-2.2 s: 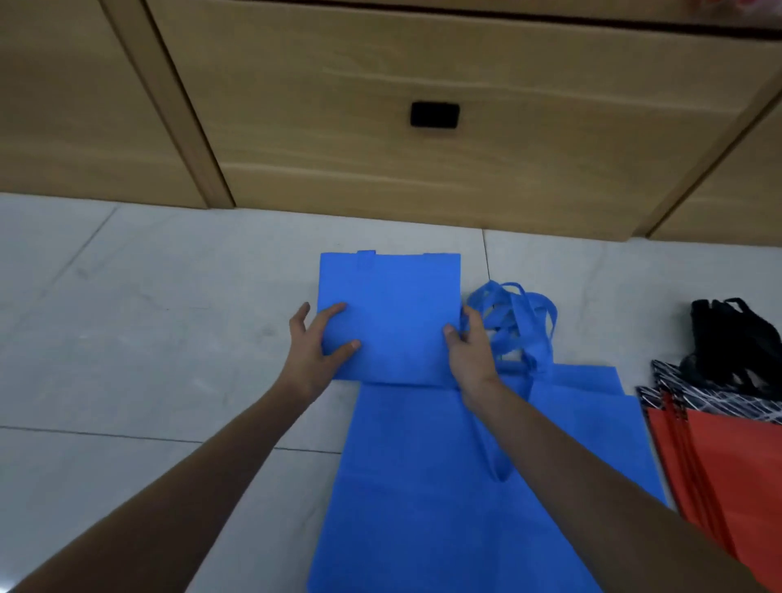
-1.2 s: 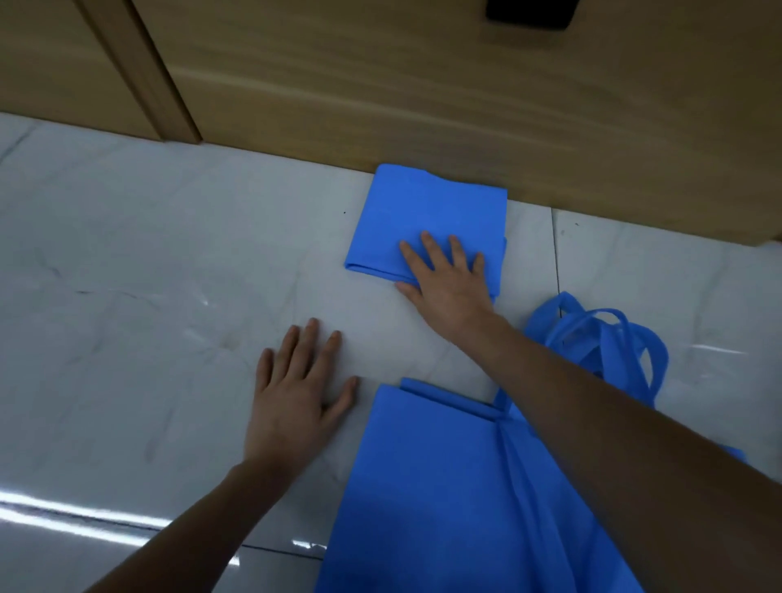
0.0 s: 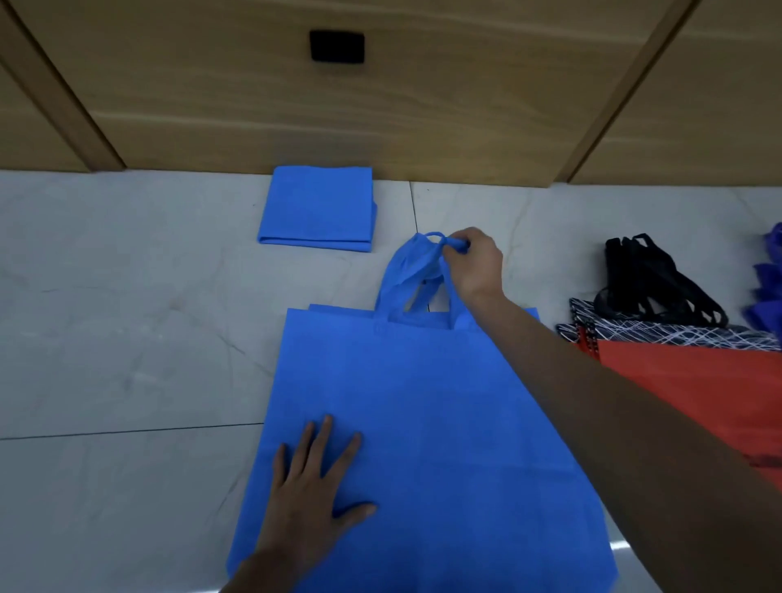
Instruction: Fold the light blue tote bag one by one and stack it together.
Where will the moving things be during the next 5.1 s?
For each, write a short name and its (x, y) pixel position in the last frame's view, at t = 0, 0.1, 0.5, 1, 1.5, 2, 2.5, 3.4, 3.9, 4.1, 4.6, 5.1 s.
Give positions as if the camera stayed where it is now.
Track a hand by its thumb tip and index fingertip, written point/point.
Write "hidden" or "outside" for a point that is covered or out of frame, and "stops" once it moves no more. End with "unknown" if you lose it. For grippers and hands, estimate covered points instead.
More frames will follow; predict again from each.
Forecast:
light blue tote bag: (422, 452) (420, 455) (428, 454) (424, 454) (424, 454) (438, 460) (429, 444) (415, 378) (414, 393) (411, 417) (413, 453) (413, 462)
left hand: (373, 497)/(354, 437) (373, 490)/(355, 442) (361, 425)/(348, 407) (406, 353)/(388, 315) (332, 427)/(319, 390) (301, 508)/(278, 457) (324, 516)/(306, 519) (290, 380)/(273, 395) (323, 407)/(301, 366) (316, 429)/(296, 393) (367, 453)/(351, 395) (345, 426)/(340, 390)
right hand: (454, 247)/(449, 242) (443, 236)/(449, 225) (443, 255)/(447, 215) (445, 348)/(449, 323) (441, 440)/(430, 411) outside/(361, 541) (409, 559)/(411, 519) (539, 340)/(567, 318) (463, 418)/(473, 400) (465, 441)/(477, 423) (481, 388)/(502, 366) (465, 408)/(468, 357)

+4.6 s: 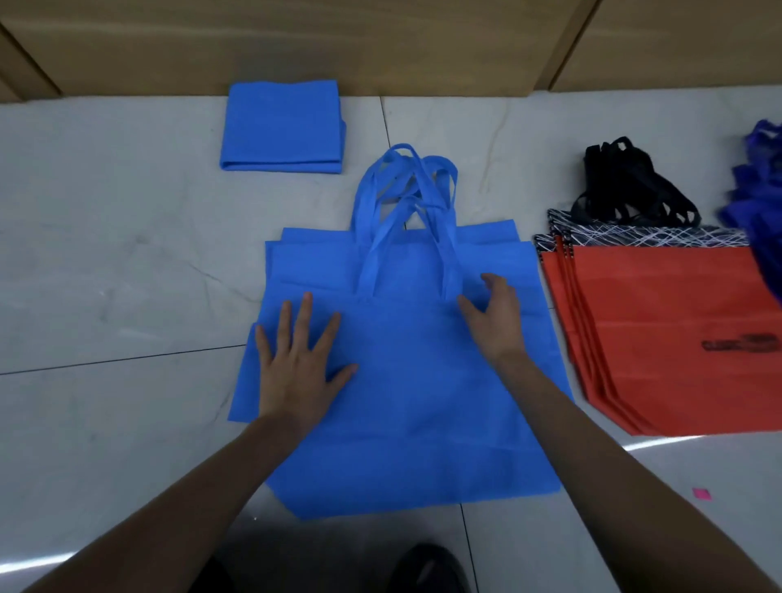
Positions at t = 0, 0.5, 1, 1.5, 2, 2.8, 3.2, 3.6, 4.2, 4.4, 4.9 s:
light blue tote bag: (397, 364) (396, 371) (411, 370) (390, 371) (442, 326) (469, 326) (454, 340) (449, 353) (443, 346) (444, 348) (446, 356)
left hand: (351, 363)/(331, 311) (328, 340)/(321, 310) (290, 345)/(253, 314) (252, 370)/(243, 392) (316, 370)/(308, 354) (447, 388)/(438, 338) (432, 355)/(420, 323) (396, 344)/(396, 319) (425, 335)/(416, 301) (429, 344)/(422, 309) (436, 366)/(430, 332)
right hand: (459, 297)/(480, 276) (442, 313)/(444, 264) (404, 421)/(419, 376) (373, 435)/(399, 382) (424, 378)/(416, 369) (549, 345)/(575, 328) (499, 338)/(532, 319) (506, 377)/(521, 337) (457, 328)/(464, 299) (457, 329)/(465, 300) (474, 369)/(480, 339)

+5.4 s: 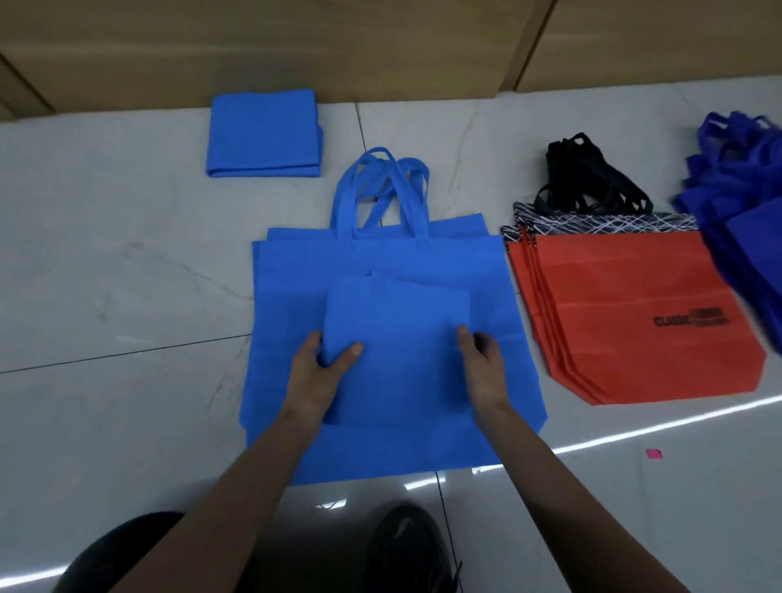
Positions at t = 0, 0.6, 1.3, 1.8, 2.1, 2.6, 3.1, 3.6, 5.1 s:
light blue tote bag: (397, 351) (274, 188) (269, 118) (251, 116) (254, 116) (257, 122) stops
light blue tote bag: (299, 336) (299, 336) (299, 336) (299, 336) (299, 336) (299, 336) (299, 336) (389, 351) (364, 321)
left hand: (359, 341)/(345, 332) (227, 179)/(209, 174) (288, 245)/(273, 231) (288, 244)/(273, 228) (287, 243)/(271, 228) (299, 319)/(266, 295) (331, 465)/(329, 378) (331, 487)/(335, 406) (192, 328)/(203, 323)
right hand: (460, 327)/(459, 334) (341, 213)/(343, 214) (304, 135)/(322, 134) (277, 170)/(260, 132) (281, 176)/(270, 142) (368, 313)/(366, 288) (378, 465)/(386, 388) (386, 439)/(385, 412) (495, 362)/(492, 349)

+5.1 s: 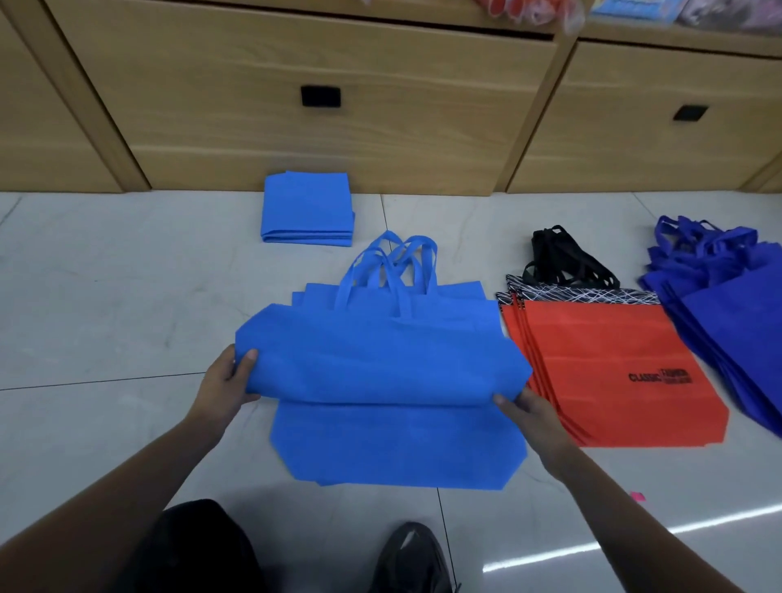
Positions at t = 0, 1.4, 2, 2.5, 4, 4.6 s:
light blue tote bag: (385, 352) (381, 389) (377, 401) (376, 393) (412, 386) (437, 373)
left hand: (255, 346)/(260, 345) (345, 387)/(325, 369) (360, 360)/(340, 334) (347, 345)/(339, 328) (296, 392)/(330, 365) (360, 394)/(366, 360)
right hand: (490, 393)/(488, 383) (389, 386)/(395, 363) (400, 290)/(418, 283) (401, 304)/(395, 283) (418, 413)/(397, 366) (433, 403)/(433, 395)

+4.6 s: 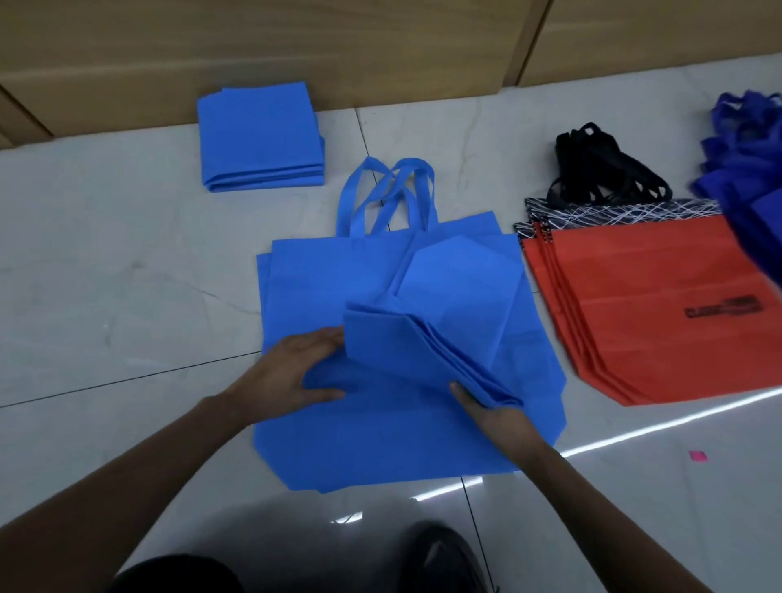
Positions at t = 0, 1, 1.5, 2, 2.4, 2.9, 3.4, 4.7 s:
light blue tote bag: (446, 324) (449, 307) (447, 304) (445, 307) (446, 304) (443, 302) (445, 306) (259, 117)
left hand: (353, 386)/(358, 337) (406, 309)/(409, 288) (429, 312)/(418, 287) (430, 297)/(418, 274) (430, 320)/(416, 293) (433, 332)/(420, 300) (436, 331)/(420, 301) (300, 286)/(284, 268)
right hand: (448, 383)/(448, 372) (489, 346)/(475, 309) (437, 279)/(435, 252) (463, 260)/(481, 267) (465, 266)/(477, 245) (459, 328)/(472, 308) (469, 275)/(489, 266) (304, 139)/(310, 143)

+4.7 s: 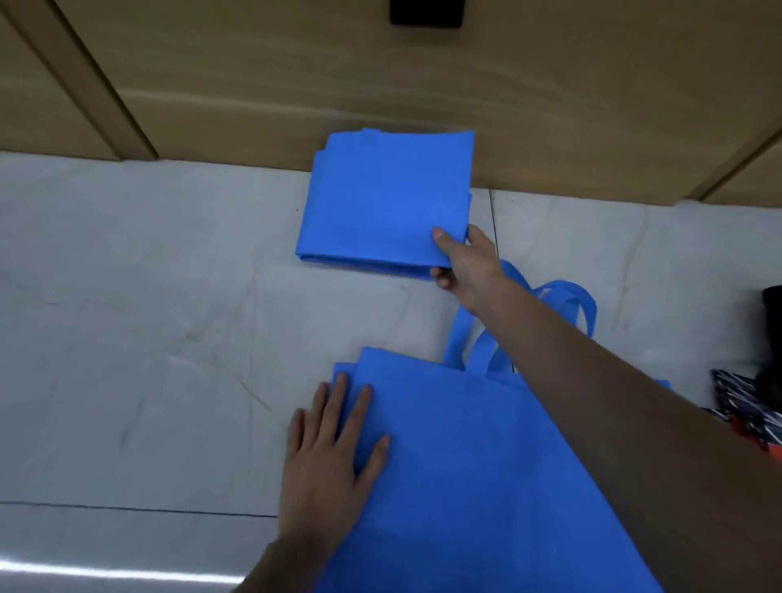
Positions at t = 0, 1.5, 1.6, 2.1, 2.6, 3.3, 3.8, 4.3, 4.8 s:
light blue tote bag: (489, 489) (489, 489) (489, 489) (493, 487) (484, 456) (468, 479) (465, 489) (444, 494) (437, 493)
left hand: (381, 431)/(364, 387) outside outside outside outside (335, 514)/(320, 496) (365, 521)/(344, 473) (432, 558)/(413, 484) outside/(440, 516)
right hand: (434, 229)/(439, 233) outside outside outside outside outside outside outside/(479, 543) outside/(608, 560)

